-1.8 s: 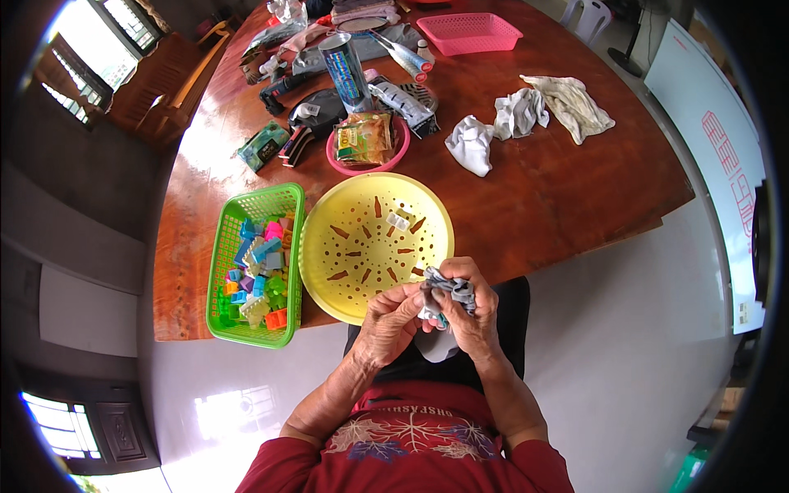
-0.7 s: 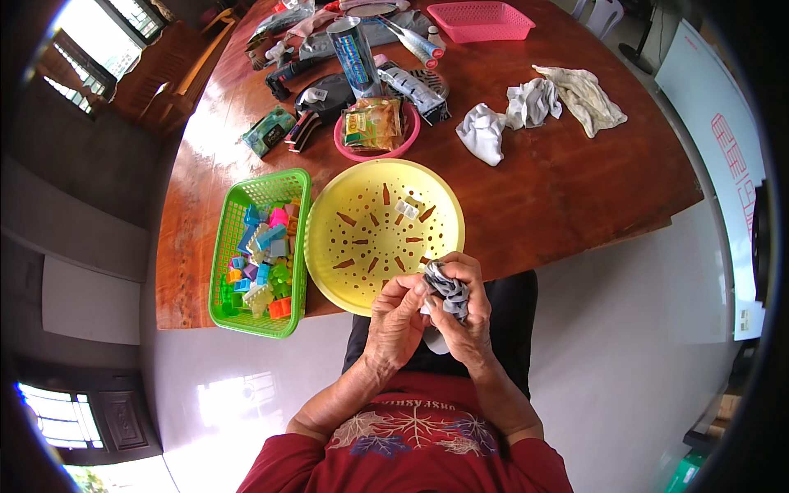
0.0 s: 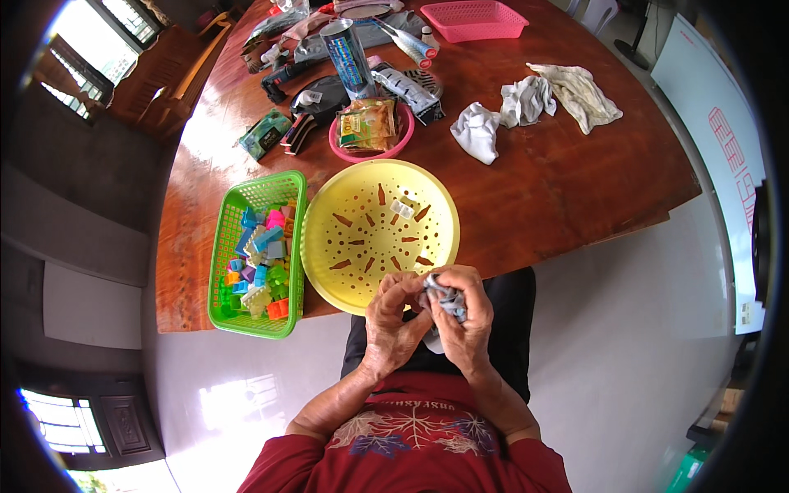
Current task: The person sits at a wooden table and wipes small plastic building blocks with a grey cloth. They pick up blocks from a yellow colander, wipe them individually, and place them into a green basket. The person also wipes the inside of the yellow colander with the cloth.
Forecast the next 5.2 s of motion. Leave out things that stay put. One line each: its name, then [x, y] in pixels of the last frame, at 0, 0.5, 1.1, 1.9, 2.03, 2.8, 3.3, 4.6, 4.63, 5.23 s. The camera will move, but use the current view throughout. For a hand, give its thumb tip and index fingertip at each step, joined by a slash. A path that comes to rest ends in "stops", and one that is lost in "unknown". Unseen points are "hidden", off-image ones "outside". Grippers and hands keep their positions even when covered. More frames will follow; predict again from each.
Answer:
grey cloth: [446, 299] [447, 300] [453, 303] [447, 310] [444, 309] [448, 309] [442, 300] [444, 314] [445, 315] [465, 319]
small white building block: [424, 289] [423, 305] [424, 303] [419, 309] [419, 318] [425, 312] [419, 296] [422, 305] [423, 306] [435, 296]
left hand: [434, 309]/[429, 274] [424, 312]/[428, 287] [429, 318]/[431, 290] [422, 328]/[418, 300] [421, 335]/[420, 303] [428, 328]/[428, 302] [418, 310]/[414, 286] [421, 320]/[419, 299] [421, 320]/[419, 299] [430, 312]/[428, 292]
right hand: [430, 298]/[438, 281] [438, 293]/[433, 279] [451, 293]/[454, 282] [430, 315]/[436, 295] [428, 321]/[428, 300] [433, 312]/[437, 296] [434, 298]/[436, 276] [428, 318]/[441, 298] [428, 316]/[443, 297] [445, 314]/[452, 296]

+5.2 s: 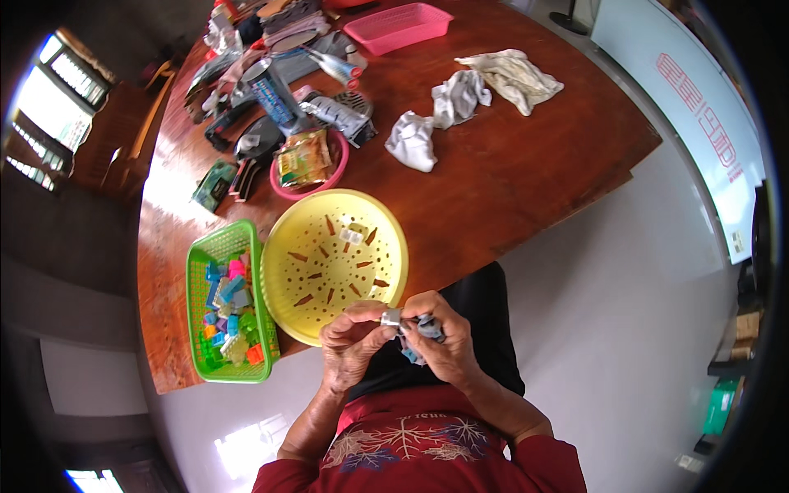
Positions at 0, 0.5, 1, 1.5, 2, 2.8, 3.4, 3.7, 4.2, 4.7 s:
grey cloth: [424, 334] [423, 330] [408, 335] [417, 332] [403, 339] [431, 336] [433, 345] [424, 334] stops
small white building block: [391, 318] [398, 319] [384, 311] [392, 323] [381, 310] [402, 314] [410, 320] [401, 300] [402, 298] [399, 303]
left hand: [390, 334]/[383, 315] [398, 334]/[392, 313] [382, 323]/[379, 304] [395, 339]/[388, 319] [375, 320]/[372, 303] [400, 330]/[392, 309] [405, 331]/[399, 311] [392, 310]/[392, 295] [391, 308]/[392, 288] [401, 314]/[390, 297]
right hand: [403, 333]/[406, 315] [406, 321]/[410, 317] [396, 327]/[397, 308] [404, 325]/[408, 312] [391, 344]/[394, 312] [422, 329]/[421, 311] [434, 330]/[421, 313] [423, 333]/[417, 310] [431, 333]/[421, 307] [411, 337]/[409, 313]

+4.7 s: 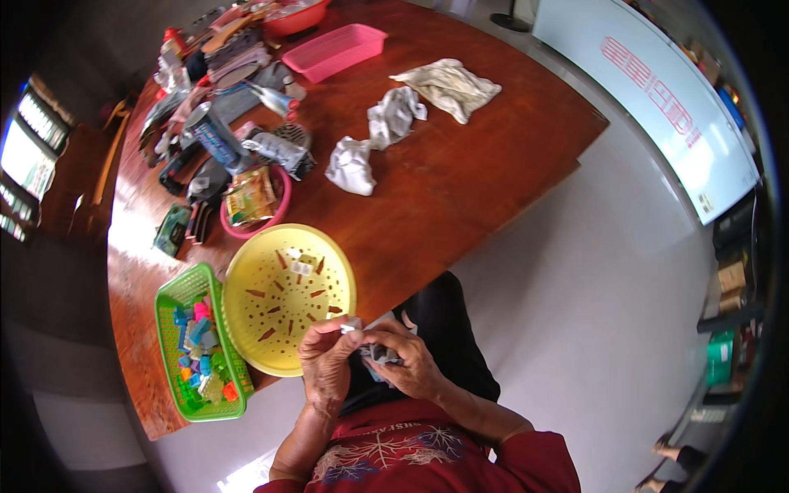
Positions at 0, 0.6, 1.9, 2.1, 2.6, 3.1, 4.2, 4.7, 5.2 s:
grey cloth: [380, 354] [380, 314] [392, 313] [379, 323] [412, 328] [508, 344] [412, 317] [427, 301] [423, 306]
small white building block: [351, 327] [360, 302] [367, 308] [355, 306] [224, 336] hidden hidden hidden hidden
left hand: [355, 337]/[342, 322] [361, 326]/[369, 315] [362, 320]/[364, 302] [347, 317]/[350, 299] [230, 338]/[224, 328] [273, 303]/[248, 280] [414, 335]/[387, 286] [410, 325]/[398, 288] [406, 328]/[396, 294]
right hand: [369, 357]/[362, 335] [369, 312]/[376, 292] [374, 321]/[386, 286] [370, 326]/[372, 302] [417, 335]/[414, 313] [526, 343]/[520, 336] [403, 316]/[412, 302] [417, 304]/[422, 286] [410, 309]/[416, 287]

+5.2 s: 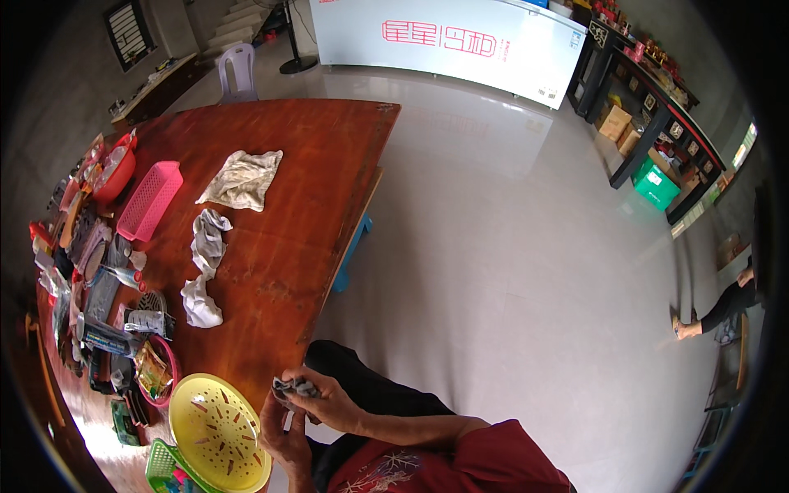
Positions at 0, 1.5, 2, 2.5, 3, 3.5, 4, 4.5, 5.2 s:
grey cloth: [296, 389] [308, 405] [324, 401] [345, 394] [353, 406] [356, 398] [353, 407] [348, 385] [340, 415]
white building block: hidden [291, 405] [302, 410] [324, 397] [317, 395] [334, 401] [324, 403] [307, 396] [313, 400]
left hand: [303, 410]/[276, 391] [298, 418]/[284, 398] [321, 427]/[299, 405] [329, 407]/[319, 392] [329, 402]/[313, 385] [341, 411]/[325, 390] [329, 410]/[316, 403] [298, 403]/[292, 385] [313, 407]/[301, 393]
right hand: [288, 397]/[281, 379] [303, 411]/[296, 388] [310, 405]/[303, 398] [329, 396]/[328, 385] [339, 400]/[321, 383] [339, 393]/[334, 389] [333, 404]/[324, 400] [350, 379]/[336, 360] [333, 421]/[321, 406]

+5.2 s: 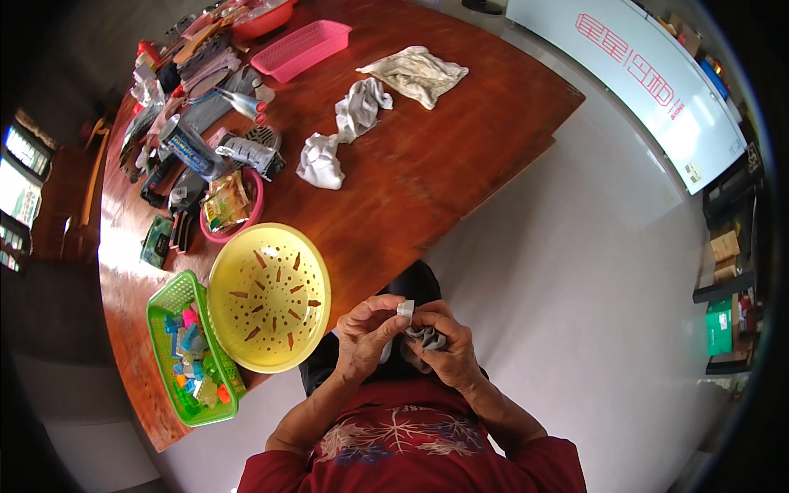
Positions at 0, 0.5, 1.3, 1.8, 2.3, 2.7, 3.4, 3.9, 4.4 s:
grey cloth: [424, 341] [580, 298] [441, 297] [458, 305] [433, 327] [441, 311] [429, 317] [415, 342] [432, 300]
white building block: [404, 313] [423, 300] [428, 302] [431, 303] [413, 286] [411, 289] [408, 294] [406, 297] [416, 297]
left hand: [403, 320]/[401, 300] [419, 299]/[420, 287] [422, 297]/[430, 293] [419, 303]/[431, 290] [405, 289]/[414, 277] [429, 315]/[431, 301] [396, 288]/[412, 284] [401, 294]/[412, 286] [414, 304]/[425, 287]
right hand: [412, 344]/[411, 323] [590, 283]/[592, 270] [439, 287]/[452, 268] [463, 283]/[455, 279] [429, 312]/[427, 300] [437, 289]/[431, 285] [423, 313]/[422, 295] [411, 336]/[406, 314] [424, 290]/[430, 277]

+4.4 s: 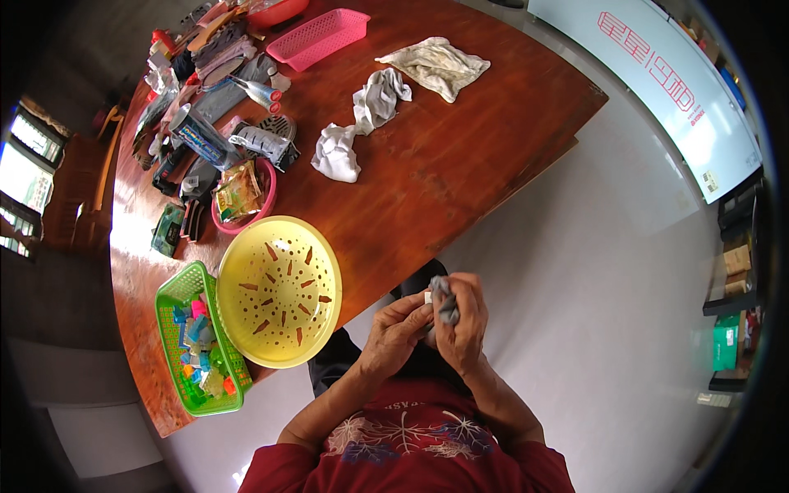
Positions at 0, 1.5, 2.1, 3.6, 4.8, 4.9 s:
grey cloth: [444, 303] [406, 289] [395, 294] [367, 312] [321, 302] [324, 300]
left hand: [425, 306]/[438, 289] [391, 312]/[403, 301] [370, 309]/[370, 286] [351, 313]/[353, 292] [295, 360]/[242, 341] [304, 358]/[245, 347]
right hand: [437, 292]/[443, 280] [410, 280]/[407, 275] [392, 294]/[390, 277] [359, 320]/[361, 287] [336, 304]/[315, 284] [339, 300]/[314, 283]

